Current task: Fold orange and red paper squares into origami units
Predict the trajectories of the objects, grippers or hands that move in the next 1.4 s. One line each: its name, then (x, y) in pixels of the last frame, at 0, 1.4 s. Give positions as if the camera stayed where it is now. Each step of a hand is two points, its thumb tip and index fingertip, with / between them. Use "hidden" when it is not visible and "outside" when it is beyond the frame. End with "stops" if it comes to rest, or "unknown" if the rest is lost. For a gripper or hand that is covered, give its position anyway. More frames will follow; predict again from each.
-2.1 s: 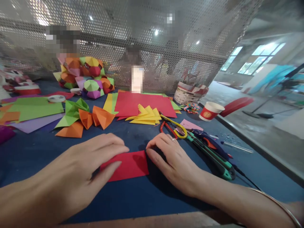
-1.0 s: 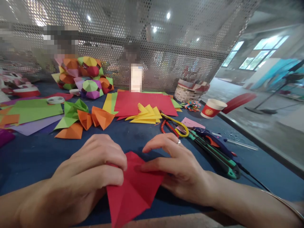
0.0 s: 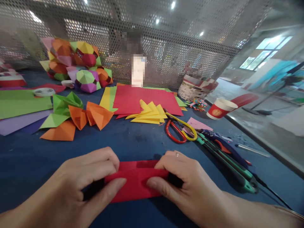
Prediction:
right hand: (144, 180)/(158, 189) (151, 167)/(161, 176)

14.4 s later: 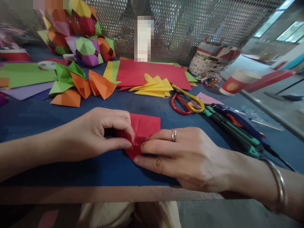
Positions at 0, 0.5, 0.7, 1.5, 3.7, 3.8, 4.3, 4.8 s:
red origami paper square: (139, 135) (139, 135) (139, 134) (139, 132) (134, 130) stops
left hand: (132, 140)/(130, 149) (134, 142)/(132, 146) (133, 142)/(134, 133) (129, 140)/(137, 143) unknown
right hand: (151, 167)/(134, 162) (152, 162)/(134, 161) (154, 159)/(135, 161) (153, 157)/(130, 155) (147, 162)/(127, 162) (148, 163)/(128, 162) (153, 159)/(128, 162) (168, 120)/(151, 126)

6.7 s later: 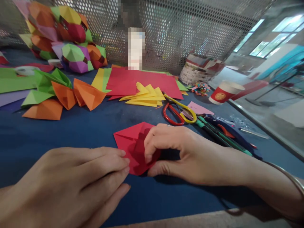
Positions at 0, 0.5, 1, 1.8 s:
left hand: (113, 181)/(130, 179) (114, 174)/(128, 182) unknown
right hand: (144, 168)/(150, 168) (139, 145)/(146, 152) (139, 144)/(146, 152) (153, 146)/(148, 139)

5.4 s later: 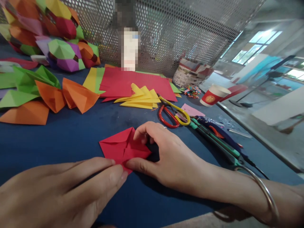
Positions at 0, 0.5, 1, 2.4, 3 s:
red origami paper square: (125, 148) (126, 149) (126, 151) (131, 139) (134, 141)
right hand: (126, 161)/(136, 144) (147, 151)/(142, 139) (147, 150)/(142, 141) (133, 153)/(140, 137) (135, 154)/(150, 155)

